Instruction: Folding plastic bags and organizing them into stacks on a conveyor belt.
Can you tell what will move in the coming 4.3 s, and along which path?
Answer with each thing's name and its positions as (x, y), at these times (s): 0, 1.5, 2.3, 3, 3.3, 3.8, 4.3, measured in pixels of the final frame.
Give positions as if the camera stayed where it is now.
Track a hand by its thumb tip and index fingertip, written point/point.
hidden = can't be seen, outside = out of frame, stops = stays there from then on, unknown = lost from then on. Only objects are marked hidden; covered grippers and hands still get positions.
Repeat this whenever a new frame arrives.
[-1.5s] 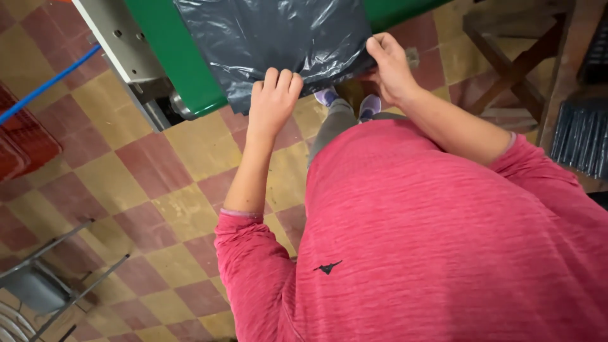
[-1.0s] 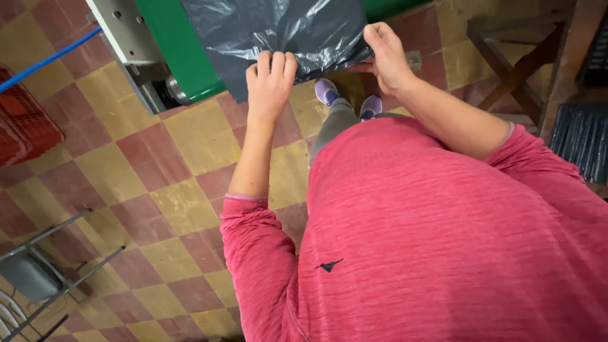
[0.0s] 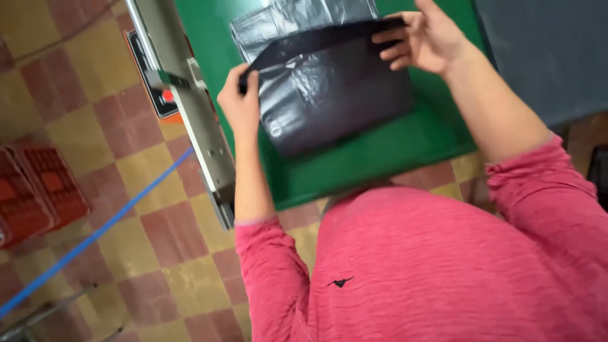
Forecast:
dark gray plastic bag: (328, 84) (328, 89) (378, 91) (368, 95) stops
dark gray plastic bag: (551, 57) (551, 57) (551, 57) outside outside outside outside
left hand: (256, 73)/(250, 68) (300, 139)/(286, 120) (350, 91)/(334, 97) (525, 143)/(556, 129) (568, 118)/(588, 99) outside outside
right hand: outside/(384, 24) (374, 104)/(370, 102) (395, 113)/(388, 103) (563, 136)/(540, 125) outside unknown

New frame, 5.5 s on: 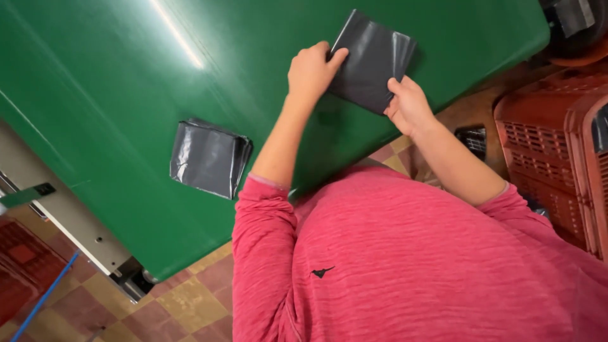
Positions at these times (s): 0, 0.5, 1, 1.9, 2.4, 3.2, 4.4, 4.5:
dark gray plastic bag: (209, 158) (209, 158) (230, 183) hidden hidden hidden hidden hidden
dark gray plastic bag: (371, 61) (303, 123) (217, 162) (480, 236) (504, 211) hidden hidden hidden
dark gray plastic bag: hidden hidden hidden hidden hidden (208, 247) (212, 236) (210, 228)
left hand: (345, 52)/(326, 54) (278, 138)/(264, 131) (207, 144)/(181, 140) (417, 251)/(424, 243) (404, 256)/(406, 246) (215, 250)/(205, 241) (245, 254)/(242, 252) (247, 253)/(245, 250)
right hand: (390, 81)/(382, 71) (323, 118)/(326, 95) (233, 161)/(234, 141) (499, 247)/(517, 246) (532, 227)/(557, 230) (296, 215)/(289, 210) (284, 206)/(284, 200) (281, 207)/(285, 198)

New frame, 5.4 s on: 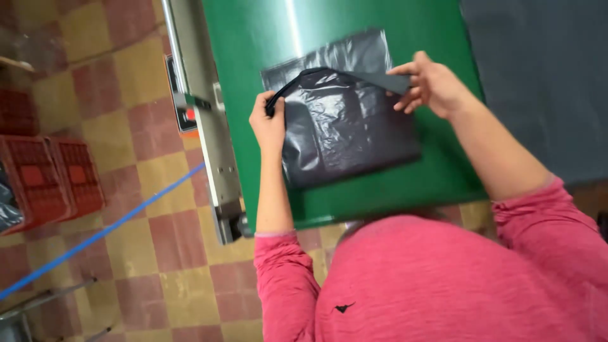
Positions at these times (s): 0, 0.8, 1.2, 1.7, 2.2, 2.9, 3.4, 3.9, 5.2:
dark gray plastic bag: (340, 114) (332, 124) (338, 137) (378, 136) (394, 125) (394, 120) stops
dark gray plastic bag: (541, 81) (541, 81) (541, 81) (541, 81) (541, 81) outside outside outside outside
left hand: (282, 99)/(277, 97) (250, 117)/(288, 105) (294, 166)/(273, 144) (342, 184)/(339, 179) (373, 109)/(355, 114) (523, 188)/(560, 180) outside outside (580, 35)/(555, 61)
right hand: (422, 50)/(393, 71) (369, 109)/(369, 99) (374, 154)/(370, 154) (350, 189)/(342, 179) (412, 145)/(404, 140) (577, 190)/(563, 178) outside outside (575, 124)/(560, 105)

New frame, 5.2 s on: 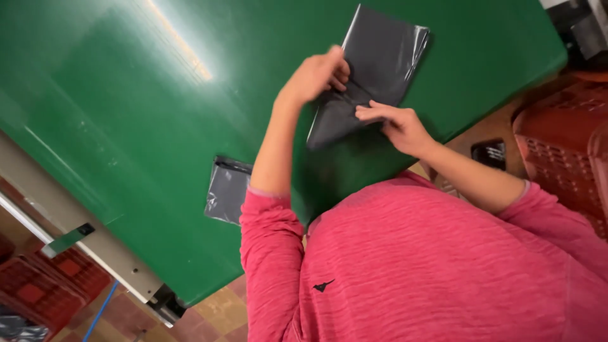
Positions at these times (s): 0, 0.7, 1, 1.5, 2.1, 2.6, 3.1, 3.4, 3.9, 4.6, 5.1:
dark gray plastic bag: (228, 191) (228, 191) (256, 221) (274, 212) hidden hidden hidden hidden hidden hidden hidden
dark gray plastic bag: (372, 76) (376, 99) (234, 226) (263, 219) (476, 275) (539, 281) hidden hidden hidden hidden hidden
stack of folded dark plastic bags: (514, 261) (514, 261) (514, 261) (514, 261) (515, 264) (515, 266) (491, 237) (487, 244) (528, 299) outside outside
left hand: (342, 54)/(344, 73) (357, 95)/(346, 87) (231, 200)/(212, 195) (263, 181)/(248, 171) (421, 283)/(429, 272) (542, 261)/(538, 220) (486, 206)/(463, 181) (487, 217)/(470, 200) (512, 285)/(519, 254) outside outside
right hand: (387, 127)/(365, 118) (391, 101)/(392, 81) (273, 197)/(270, 178) (287, 199)/(299, 182) (490, 272)/(509, 267) (526, 256)/(545, 261) (502, 240)/(490, 228) (493, 245)/(480, 230) (506, 272)/(512, 253) outside outside

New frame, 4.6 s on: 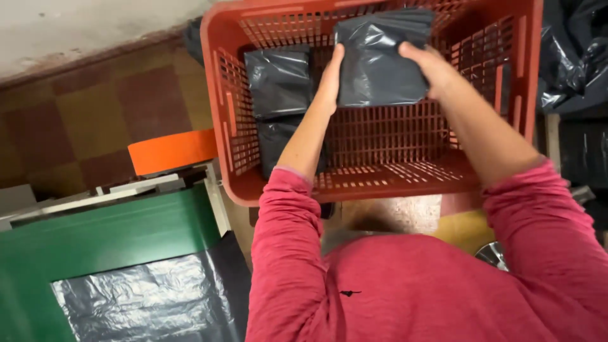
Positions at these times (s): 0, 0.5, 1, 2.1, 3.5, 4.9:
stack of folded dark plastic bags: (380, 62) (360, 55) (326, 66) hidden hidden hidden
left hand: (339, 48)/(357, 57) (365, 65)/(363, 32) (368, 86)/(358, 59) outside outside outside
right hand: (402, 45)/(398, 44) (370, 51)/(371, 53) (373, 36)/(384, 21) outside unknown

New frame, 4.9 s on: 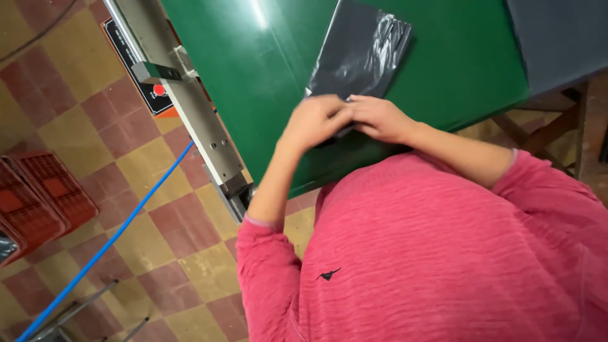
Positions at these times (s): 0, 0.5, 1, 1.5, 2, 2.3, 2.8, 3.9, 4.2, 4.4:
dark gray plastic bag: (359, 59) (366, 52) (370, 55) (370, 55) (347, 62) (371, 82) (434, 70) (484, 1) (490, 12) outside
dark gray plastic bag: (561, 43) (561, 43) (561, 43) outside outside outside outside outside outside outside
left hand: (341, 106)/(338, 108) (305, 49)/(291, 58) (196, 92)/(165, 83) (320, 75)/(305, 56) (330, 45)/(307, 21) (355, 52)/(344, 35) (413, 64)/(410, 52) outside outside outside
right hand: (356, 124)/(343, 110) (402, 61)/(399, 52) (569, 104)/(557, 111) (557, 85)/(526, 61) outside outside outside unknown

